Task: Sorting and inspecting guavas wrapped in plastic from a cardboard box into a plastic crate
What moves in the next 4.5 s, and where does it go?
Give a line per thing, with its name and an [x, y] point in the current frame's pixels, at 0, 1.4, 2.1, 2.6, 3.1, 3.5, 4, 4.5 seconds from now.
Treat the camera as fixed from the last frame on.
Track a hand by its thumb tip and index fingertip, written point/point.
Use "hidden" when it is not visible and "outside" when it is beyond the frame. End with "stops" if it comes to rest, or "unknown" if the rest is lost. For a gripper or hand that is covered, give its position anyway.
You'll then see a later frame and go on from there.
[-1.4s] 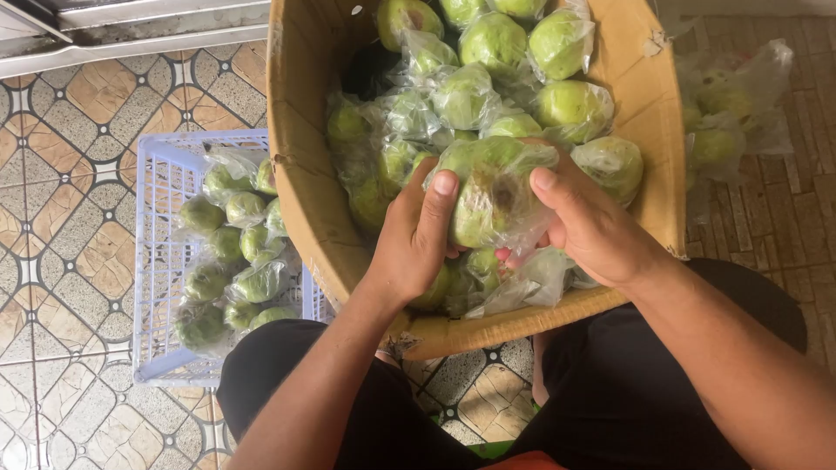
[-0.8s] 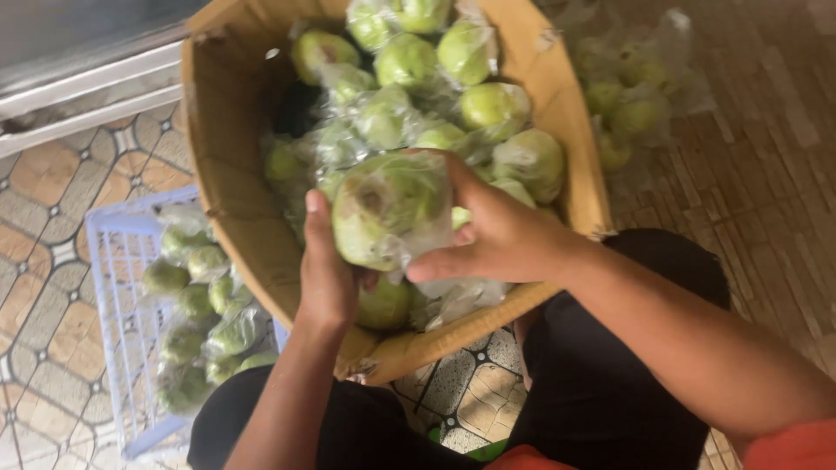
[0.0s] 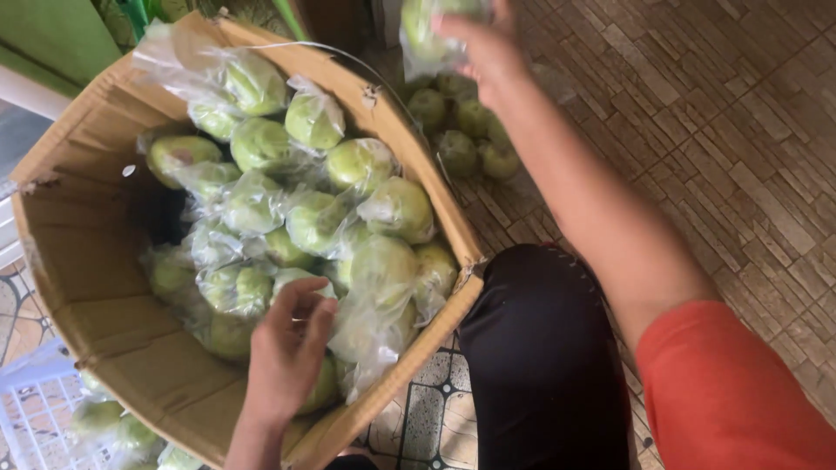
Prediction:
large plastic-wrapped guava: [317, 385] [317, 385] [305, 375] [155, 391] [182, 388] [152, 394] [188, 384] [162, 403]
left hand: [326, 305]/[324, 286] [260, 322]/[247, 308] [334, 385]/[288, 312] [209, 404]/[137, 326] [199, 436]/[139, 303] [228, 415]/[125, 330] [289, 388]/[117, 336] [181, 468]/[115, 313]

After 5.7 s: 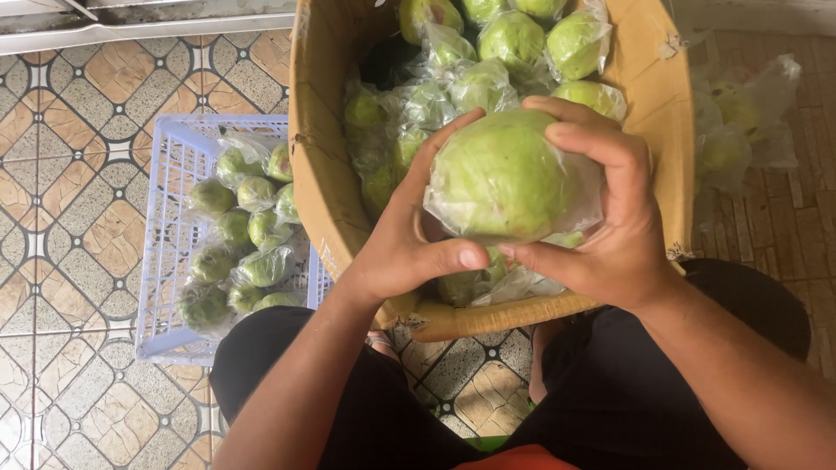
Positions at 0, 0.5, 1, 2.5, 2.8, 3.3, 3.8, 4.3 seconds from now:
large plastic-wrapped guava: [507, 176] [501, 175] [511, 184] [737, 226] [716, 212] [710, 223] stops
lobed plastic-wrapped guava: [417, 159] [417, 159] [417, 159] [417, 159] [417, 159] [417, 159] [417, 159] [399, 162]
left hand: [480, 252]/[476, 116] [511, 248]/[471, 131] [521, 247]/[493, 163] [459, 260]/[471, 178] [476, 258]/[478, 180] [474, 255]/[477, 187] [357, 173]/[357, 150] [349, 148]/[328, 166]
right hand: [499, 244]/[562, 137] [534, 242]/[571, 73] [544, 239]/[540, 106] [737, 218]/[741, 253] [717, 205]/[718, 235] [732, 212]/[747, 245] [657, 43]/[677, 49] [411, 198]/[379, 153]

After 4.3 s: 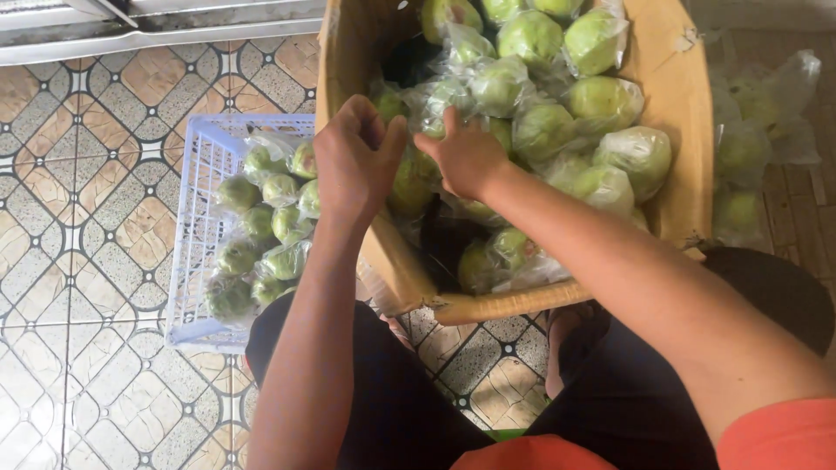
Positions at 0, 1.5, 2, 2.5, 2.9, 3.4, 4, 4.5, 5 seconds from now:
lobed plastic-wrapped guava: [438, 146] [534, 146] [504, 150] [513, 150] [528, 151] [528, 159] [523, 175] [526, 159] [495, 125]
left hand: [401, 125]/[381, 142] [514, 204]/[484, 100] [446, 124]/[473, 164] [518, 186]/[479, 93] [472, 151]/[503, 138] [478, 150]/[484, 181] [474, 140]/[461, 203] [474, 143]/[480, 134] [494, 177]/[467, 87]
right hand: [449, 180]/[419, 137] [580, 113]/[482, 158] [526, 170]/[514, 104] [515, 194]/[542, 102] [528, 203]/[542, 101] [578, 133]/[537, 106] [568, 151]/[489, 163] [521, 191]/[533, 111] [561, 187]/[589, 43]

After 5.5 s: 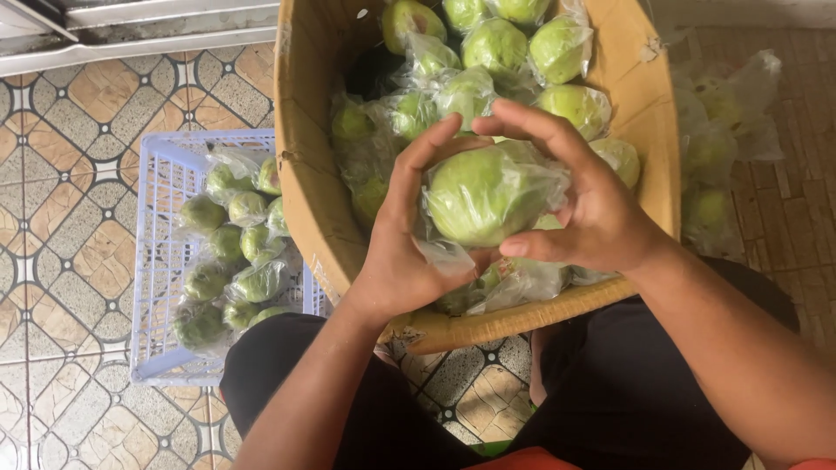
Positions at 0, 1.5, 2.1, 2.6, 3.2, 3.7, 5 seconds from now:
lobed plastic-wrapped guava: [489, 193] [748, 185] [719, 187] [722, 190] [729, 199] stops
guava in long loose plastic bag: hidden [540, 222] [540, 222] [540, 222] [460, 211] [427, 219] [486, 186]
left hand: [503, 243]/[449, 122] [436, 259]/[446, 193] [431, 261]/[465, 203] [461, 245]/[468, 228] [474, 258]/[428, 171] [441, 269]/[437, 176] [456, 237]/[434, 187]
right hand: [509, 244]/[502, 108] [723, 192]/[771, 185] [701, 188]/[748, 183] [635, 148]/[625, 99] [501, 154]/[490, 169] [525, 172]/[484, 191] [495, 219]/[482, 149]

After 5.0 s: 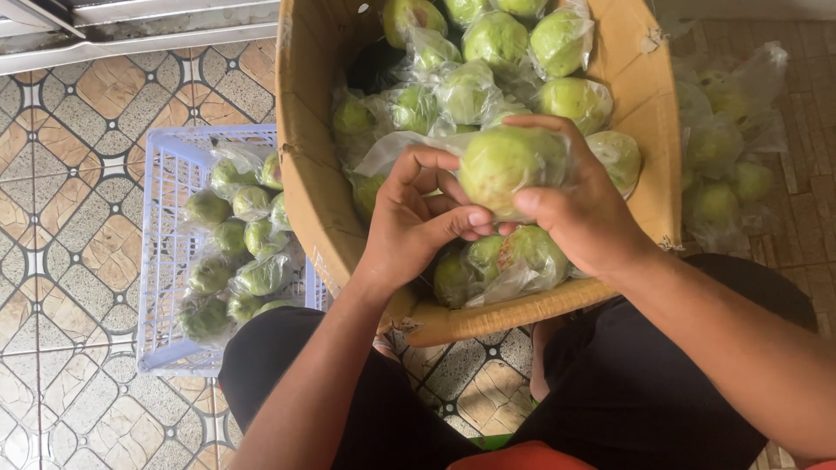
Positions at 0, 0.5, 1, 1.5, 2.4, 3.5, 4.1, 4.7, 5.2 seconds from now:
guava in long loose plastic bag: [509, 170] [508, 170] [483, 183] [485, 196] [474, 185] [515, 149] [484, 170] [501, 173] [506, 179]
left hand: [481, 218]/[459, 170] [472, 222]/[463, 154] [500, 224]/[478, 153] [492, 230]/[482, 166] [485, 217]/[460, 136] [421, 158]/[449, 137] [493, 227]/[459, 128] [508, 234]/[473, 131] [452, 179]/[468, 138]
right hand: [521, 200]/[507, 131] [507, 215]/[516, 134] [503, 213]/[496, 126] [534, 155]/[486, 145] [535, 152]/[489, 140] [527, 202]/[543, 85] [511, 232]/[515, 100] [519, 203]/[512, 125] [553, 143]/[502, 122]

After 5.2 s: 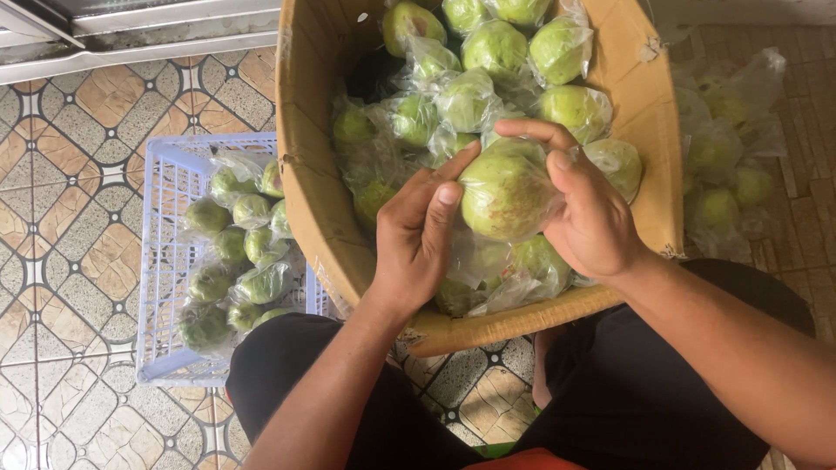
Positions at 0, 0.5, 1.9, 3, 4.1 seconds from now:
guava in long loose plastic bag: [507, 191] [507, 175] [501, 194] [507, 197] [498, 211]
left hand: [453, 193]/[469, 151] [446, 183]/[467, 144] [486, 212]/[501, 180] [507, 242]/[488, 165] [451, 190]/[441, 234]
right hand: [555, 156]/[502, 134] [581, 123]/[519, 100] [492, 242]/[531, 152] [525, 241]/[522, 121] [512, 220]/[497, 146]

